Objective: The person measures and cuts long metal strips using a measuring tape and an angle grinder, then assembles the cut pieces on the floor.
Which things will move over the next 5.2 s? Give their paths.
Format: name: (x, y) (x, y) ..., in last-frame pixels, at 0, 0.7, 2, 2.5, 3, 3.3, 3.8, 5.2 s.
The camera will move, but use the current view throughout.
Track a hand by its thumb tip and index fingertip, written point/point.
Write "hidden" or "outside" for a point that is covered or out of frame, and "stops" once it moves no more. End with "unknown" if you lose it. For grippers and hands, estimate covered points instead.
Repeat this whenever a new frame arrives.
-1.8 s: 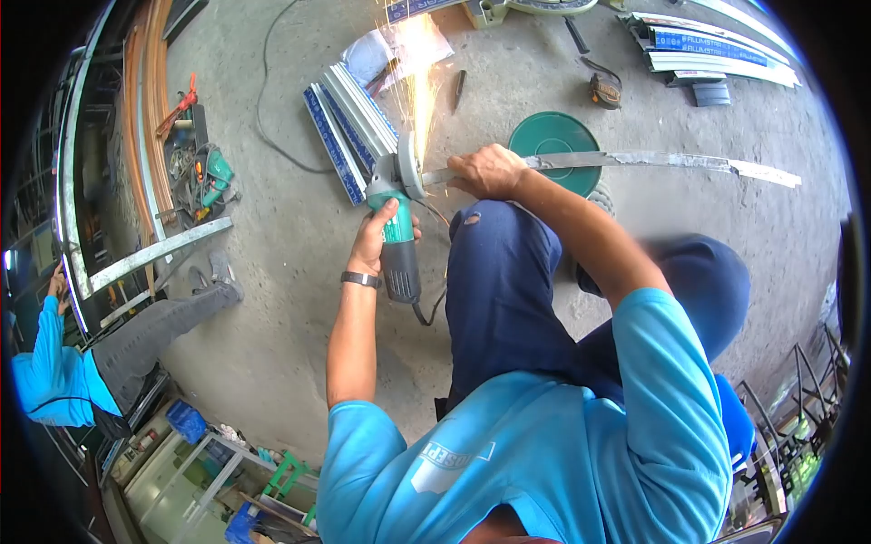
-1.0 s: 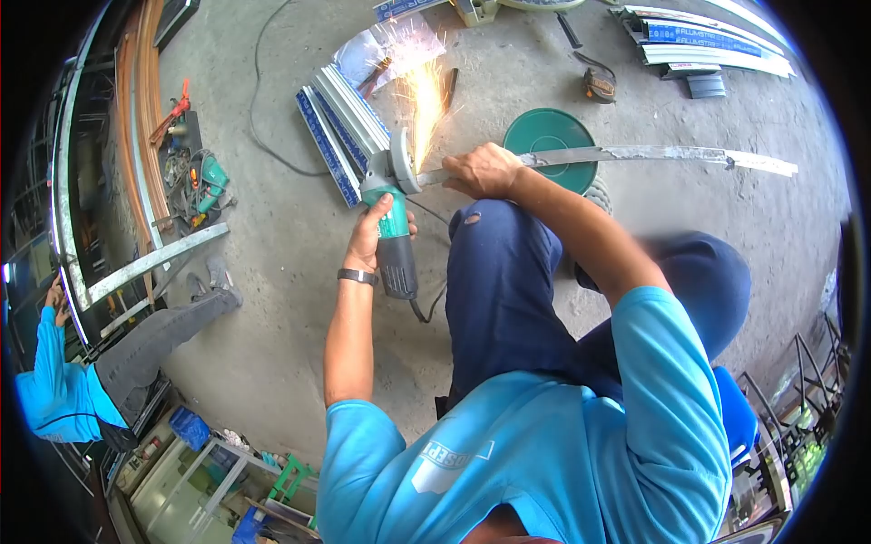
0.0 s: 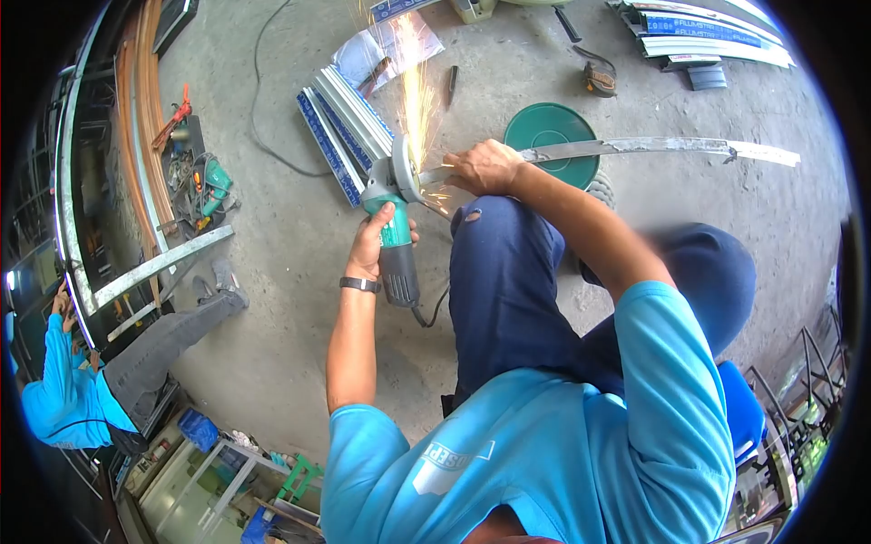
green angle grinder: (395, 227) (397, 224) (396, 229) (397, 235) (398, 233) (400, 227) (399, 222) (429, 131)
flat metal strip with torn film: (623, 144) (626, 145) (625, 147) (624, 145) (571, 148) (561, 158) (564, 166) (589, 142)
left hand: (387, 205)/(404, 216) (388, 200)/(405, 213) (389, 205)/(407, 218) (388, 214)/(406, 224) (385, 219)/(418, 214) (383, 216)/(419, 204) (373, 211)/(413, 200) (448, 139)/(428, 144)
right hand: (452, 184)/(458, 166) (451, 184)/(459, 166) (451, 185)/(459, 166) (452, 185)/(460, 166) (443, 173)/(448, 157) (441, 170)/(443, 153) (441, 173)/(445, 157) (636, 161)/(626, 123)

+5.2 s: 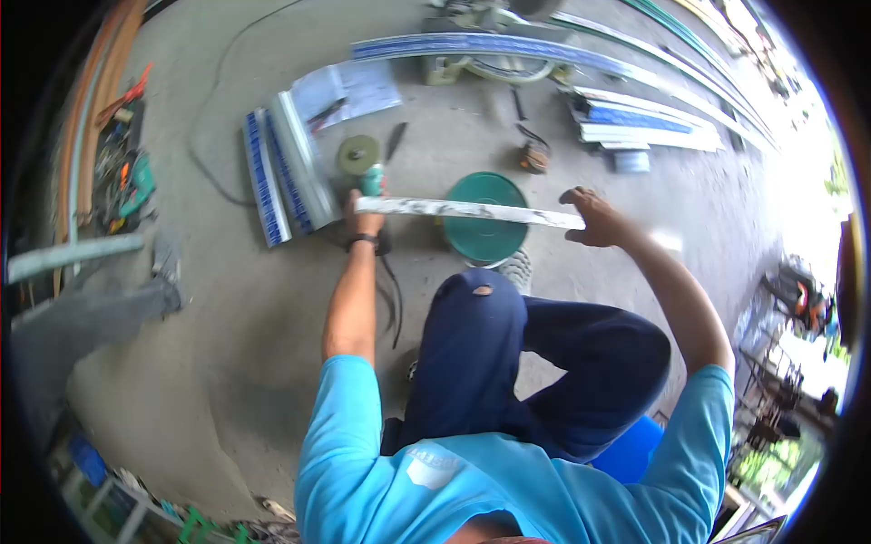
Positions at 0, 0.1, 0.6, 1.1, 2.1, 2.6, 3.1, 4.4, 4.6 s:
green angle grinder: (370, 182) (374, 182) (455, 178) (455, 178) hidden hidden hidden hidden hidden
flat metal strip with torn film: (524, 215) (531, 217) (657, 200) hidden hidden hidden hidden (839, 256) (839, 261)
left hand: (385, 194)/(364, 196) (386, 194)/(368, 193) (424, 310)/(407, 298) (796, 348)/(798, 332) unknown
right hand: (565, 234)/(561, 200) (567, 240)/(566, 208) (661, 213)/(666, 204) unknown

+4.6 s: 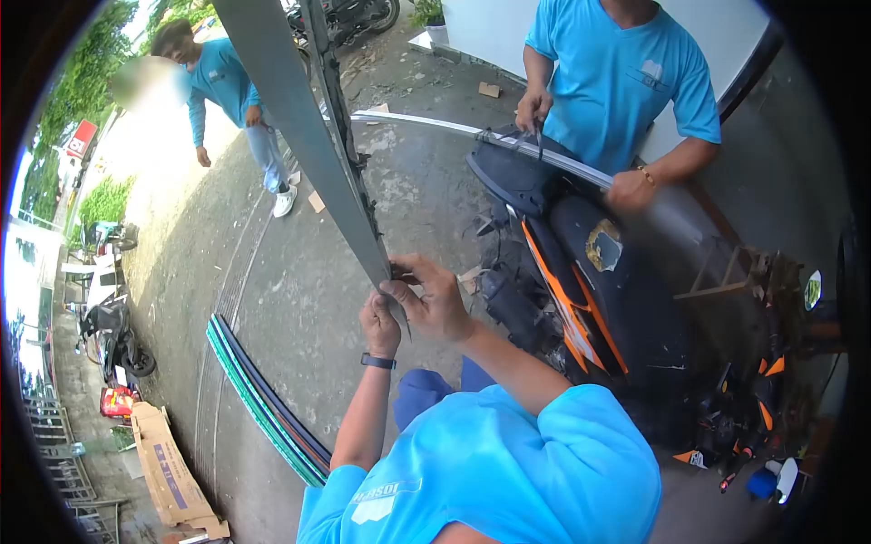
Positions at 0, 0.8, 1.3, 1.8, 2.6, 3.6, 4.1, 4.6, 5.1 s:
flat metal strip with torn film: (362, 190) (372, 132) (434, 140) (449, 206) (501, 224) (386, 238) (405, 229) (419, 236) (346, 308)
flat grey metal strip: (333, 184) (466, 223) (495, 225) (449, 260) (431, 375) (397, 370) (396, 334) (357, 306) (315, 337)
left hand: (378, 310)/(393, 308) (367, 166)/(365, 180) (405, 171)/(392, 180) (394, 203)/(385, 204) (449, 233)/(438, 239) (372, 225)/(373, 223) (365, 213)/(365, 218) (376, 216)/(373, 226) (354, 256)/(370, 256)
right hand: (389, 285)/(393, 263) (436, 215)/(447, 212) (448, 226)/(446, 232) (414, 251)/(415, 257) (402, 350)/(404, 348) (369, 350)/(367, 348) (370, 320)/(370, 320) (346, 276)/(364, 290) (341, 291)/(350, 299)

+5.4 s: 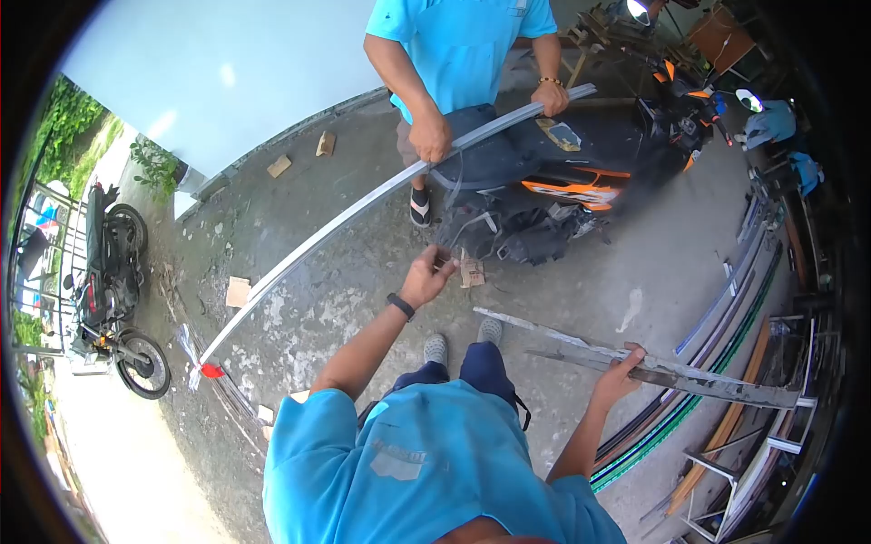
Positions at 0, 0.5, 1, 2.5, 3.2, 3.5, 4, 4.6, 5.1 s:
flat metal strip with torn film: (626, 358) (622, 364) (641, 381) (590, 408) (591, 406) (591, 404) (588, 407) (584, 417) (579, 420)
flat grey metal strip: (651, 377) (643, 382) (646, 388) (596, 419) (597, 416) (599, 416) (597, 420) (592, 429) (585, 432)
shiny silver metal strip: (397, 181) (400, 178) (415, 167) (404, 179) (403, 178) (402, 179) (400, 180) (400, 179) (384, 192)
left hand: (457, 264)/(448, 256) (358, 222)/(346, 206) (354, 224)/(346, 212) (357, 226)/(349, 211) (356, 222)/(347, 207) (355, 223)/(344, 209) (350, 225)/(339, 211) (347, 231)/(336, 216) (323, 250)/(314, 234)
right hand: (640, 349)/(626, 348) (627, 360)/(618, 357) (632, 371)/(622, 370) (593, 399)/(590, 397) (593, 396)/(590, 392) (593, 396)/(591, 391) (593, 400)/(589, 397) (589, 409)/(585, 406) (585, 415)/(582, 411)

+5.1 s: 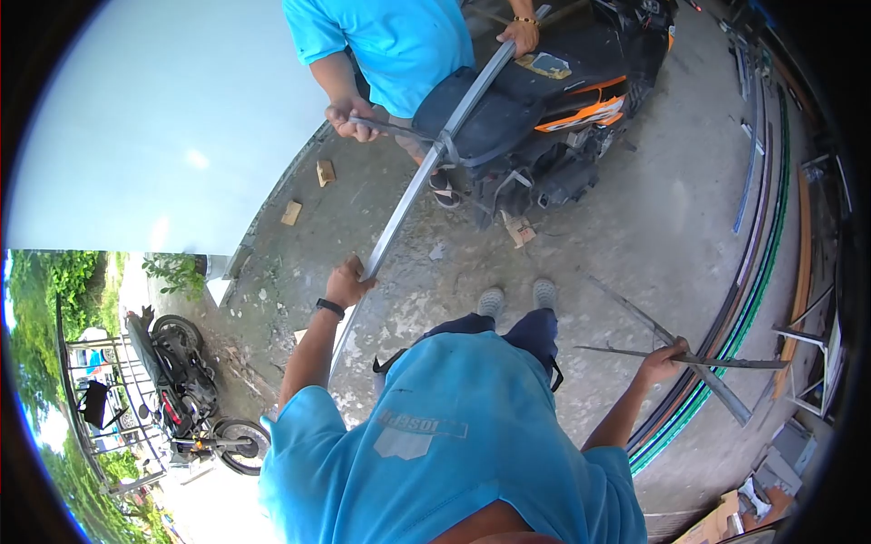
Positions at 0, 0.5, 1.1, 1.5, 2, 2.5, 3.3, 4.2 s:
flat metal strip with torn film: (678, 348) (687, 352) (671, 363) (671, 398) (659, 444) (638, 481) (632, 484) (557, 426)
flat grey metal strip: (687, 359) (689, 367) (668, 400) (656, 457) (594, 502) (562, 534) outside (589, 428)
shiny silver metal strip: (407, 201) (385, 254) (363, 328) (363, 345) (355, 442) (367, 474) (397, 475) (490, 410)
left hand: (375, 284)/(359, 273) (358, 350)/(344, 340) (354, 395)/(340, 387) (346, 435)/(336, 427) (332, 509)/(327, 509) (360, 490)/(351, 488) (387, 497)/(377, 495) (475, 431)/(465, 430)
right hand: (682, 342)/(678, 337) (676, 352)/(672, 346) (661, 393)/(660, 381) (653, 447)/(651, 434) (581, 496)/(582, 484) (549, 525)/(549, 513) (590, 541)/(586, 533) (587, 438)/(587, 436)

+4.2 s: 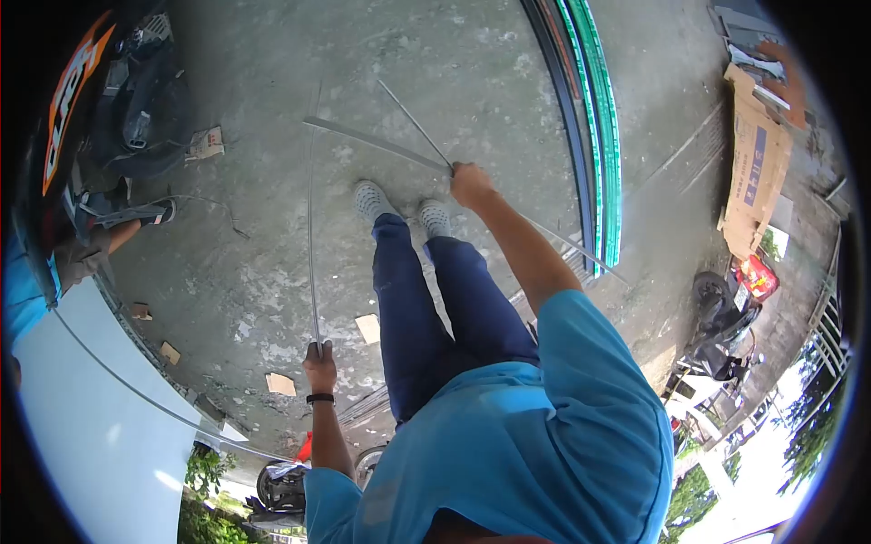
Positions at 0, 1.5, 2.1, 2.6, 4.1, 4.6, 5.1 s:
flat metal strip with torn film: (470, 185) (478, 215) stops
flat grey metal strip: (442, 169) (516, 161) (517, 131) (514, 141) stops
shiny silver metal strip: (314, 306) (394, 115) (428, 76) (437, 92) (459, 87) stops
shiny silver metal strip: hidden (396, 110) (433, 68) (424, 76) stops
left hand: (328, 342)/(323, 351) (380, 121)/(375, 111) (425, 82)/(424, 75) (434, 98)/(437, 91) (455, 93)/(457, 87) stops
right hand: (455, 181)/(456, 176) (511, 163)/(520, 165) (512, 129)/(516, 128) (513, 142)/(513, 141) stops

